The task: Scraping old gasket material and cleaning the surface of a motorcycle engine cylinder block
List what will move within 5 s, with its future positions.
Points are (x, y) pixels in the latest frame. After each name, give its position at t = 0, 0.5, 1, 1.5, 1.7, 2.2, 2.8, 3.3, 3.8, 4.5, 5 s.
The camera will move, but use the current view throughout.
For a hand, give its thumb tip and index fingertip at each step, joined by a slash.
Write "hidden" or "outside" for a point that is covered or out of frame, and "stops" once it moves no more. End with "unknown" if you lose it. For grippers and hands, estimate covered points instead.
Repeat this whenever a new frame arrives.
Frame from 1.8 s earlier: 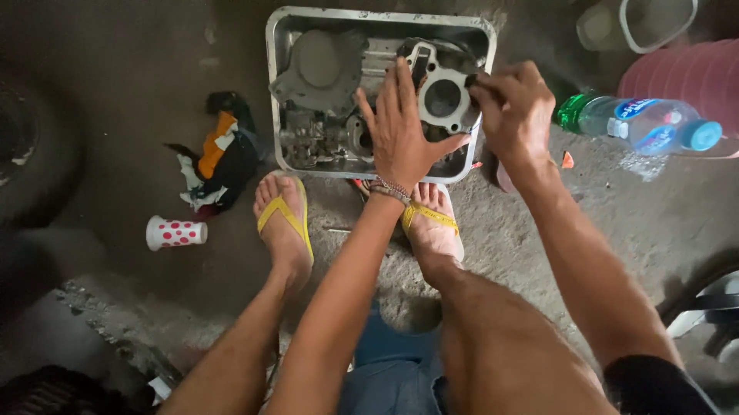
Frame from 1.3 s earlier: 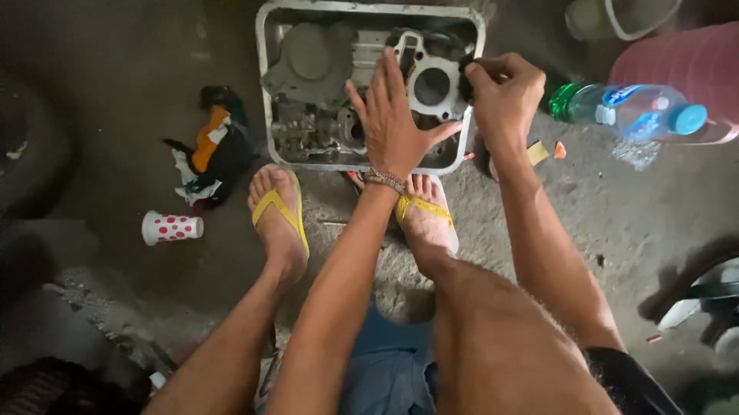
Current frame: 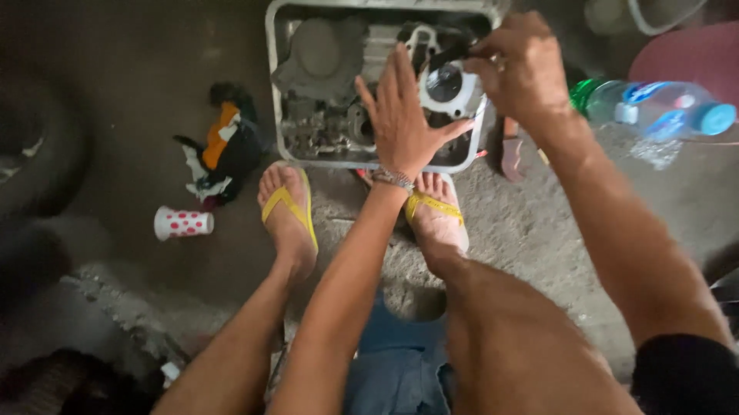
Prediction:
black scrubbing rag strip: (450, 55) (477, 86) hidden hidden hidden hidden (436, 112) (457, 108) (464, 97) (463, 113) (467, 90)
left hand: (478, 123)/(403, 51) (480, 124)/(405, 52) (475, 114)/(406, 51) (477, 120)/(397, 54) (479, 128)/(396, 55) (479, 125)/(393, 56) (471, 111)/(396, 59) (478, 126)/(393, 58) (464, 110)/(400, 55) (479, 124)/(398, 57) (481, 124)/(399, 55)
right hand: (463, 63)/(476, 54) (482, 87)/(490, 84) (443, 74)/(441, 73) (444, 69)/(438, 79) (443, 77)/(445, 94) (443, 60)/(437, 85) (444, 99)/(440, 106) (473, 94)/(471, 106) (446, 112)/(474, 95) (471, 100)/(467, 102) (467, 90)/(467, 76)

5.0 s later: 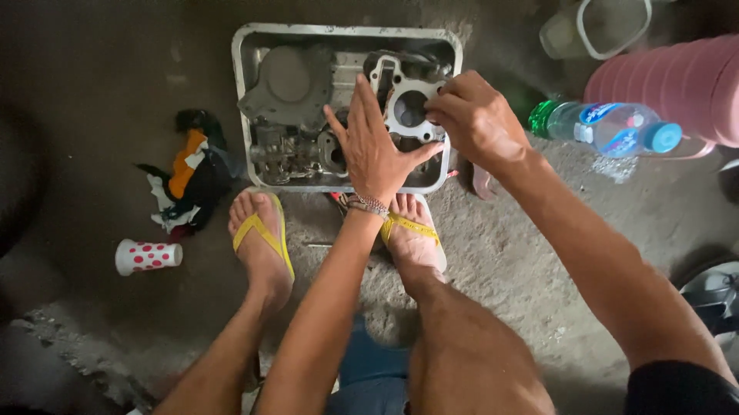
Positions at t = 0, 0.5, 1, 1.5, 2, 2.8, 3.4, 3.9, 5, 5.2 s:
black scrubbing rag strip: (432, 111) (431, 111) (431, 111) (430, 111) (431, 120) (465, 101) (444, 98) (498, 136) (462, 228) (465, 214)
left hand: (448, 143)/(364, 78) (447, 143)/(367, 74) (443, 144)/(367, 75) (439, 144)/(365, 74) (435, 134)/(363, 73) (445, 140)/(362, 75) (443, 137)/(363, 75) (456, 151)/(372, 77) (472, 203)/(468, 202) (458, 196)/(457, 180)
right hand: (432, 111)/(431, 97) (424, 118)/(429, 119) (425, 127)/(424, 122) (418, 129)/(429, 119) (420, 127)/(424, 125) (458, 110)/(465, 107) (439, 108)/(445, 105) (514, 132)/(516, 131) (485, 174)/(513, 155) (448, 219)/(461, 193)

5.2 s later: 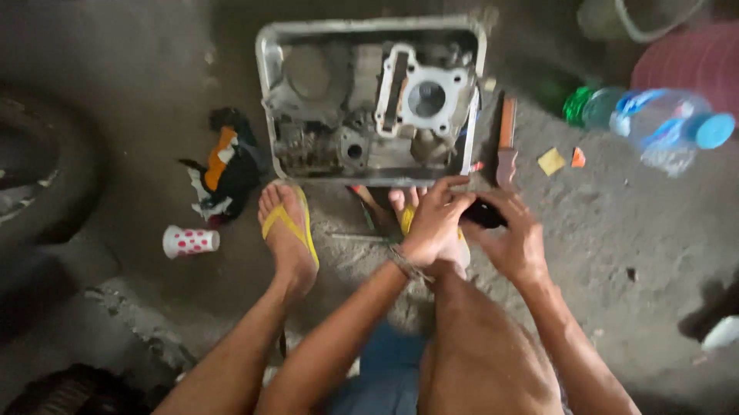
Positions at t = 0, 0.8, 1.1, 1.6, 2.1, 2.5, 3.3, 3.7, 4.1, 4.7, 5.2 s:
black scrubbing rag strip: (483, 214) (489, 236) (489, 236) (489, 236) (489, 236) (489, 236) (489, 236) (490, 235) (490, 234) (495, 227) (547, 208)
knife with orange-brown handle: (507, 143) (507, 143) (507, 143) (507, 143) (507, 143) (501, 142) (515, 128) (514, 122) stops
small brush with red-tipped handle: (372, 207) (372, 207) (372, 207) (372, 207) (372, 207) (382, 211) (359, 217) (359, 225) (356, 212) (366, 217) (366, 217)
left hand: (474, 196)/(474, 179) (417, 188)/(408, 196) (398, 169)/(393, 187) (388, 224)/(356, 218) (390, 211)/(358, 218) (380, 201)/(362, 218) (365, 212)/(340, 210) (350, 213)/(331, 208) (384, 225)/(371, 228) (375, 211)/(364, 215) (354, 170)/(355, 162)
right hand: (463, 220)/(477, 193) (561, 165)/(570, 160) (510, 189)/(517, 188) (482, 181)/(485, 176) (493, 175)/(524, 151) (482, 177)/(517, 143) (534, 169)/(528, 167) (475, 245)/(495, 230) (489, 224)/(501, 218) (510, 207)/(521, 193) (589, 221)/(593, 207)

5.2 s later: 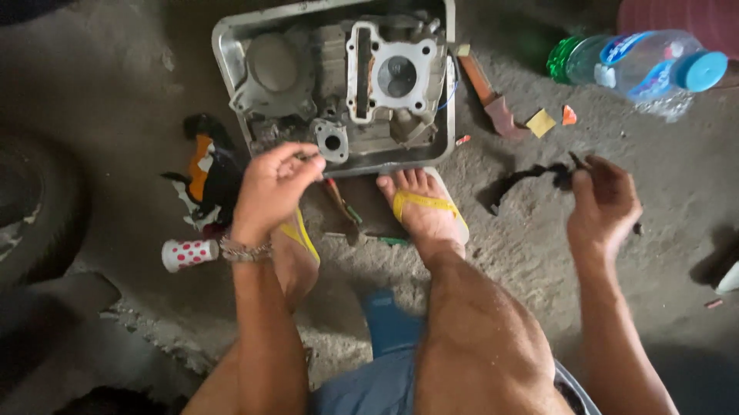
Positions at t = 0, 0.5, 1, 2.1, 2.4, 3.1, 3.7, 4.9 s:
silver engine cylinder head: (396, 76) (396, 76) (396, 76) (396, 76) (393, 81) (397, 83) (399, 109) (399, 109)
black scrubbing rag strip: (533, 176) (463, 211) (430, 182) stops
small yellow sandpaper square: (539, 123) (539, 123) (534, 136) (386, 87) (406, 64) (420, 66) (435, 124) (431, 116)
left hand: (324, 167)/(326, 157) (467, 222)/(471, 219) (436, 159)/(434, 144) (358, 116)/(335, 94) (400, 121)/(326, 49) (384, 83)/(343, 35) (395, 104)/(391, 34) (424, 148)/(378, 59)
right hand: (580, 183)/(582, 168) (519, 179)/(516, 183) (526, 140)/(542, 122) (385, 100)/(384, 77) (401, 78)/(402, 49) (414, 84)/(417, 49) (426, 141)/(438, 113) (427, 138)/(425, 111)

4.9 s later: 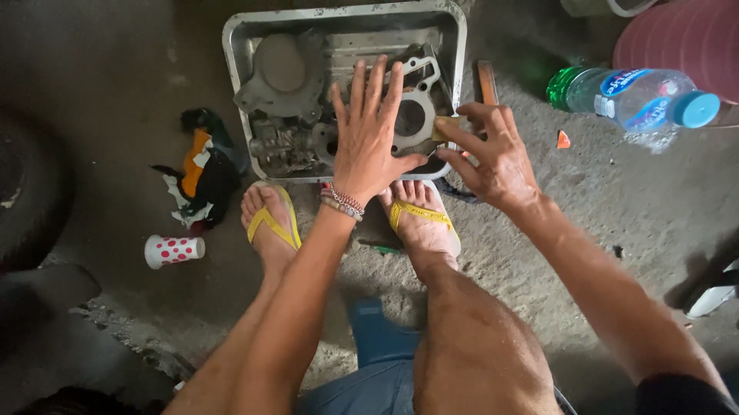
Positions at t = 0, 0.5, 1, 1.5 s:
small yellow sandpaper square: (446, 128) (448, 122) (468, 115) (457, 125)
right hand: (440, 149)/(441, 122) (439, 126)/(462, 105) (457, 119)/(462, 106) (445, 123)/(455, 127)

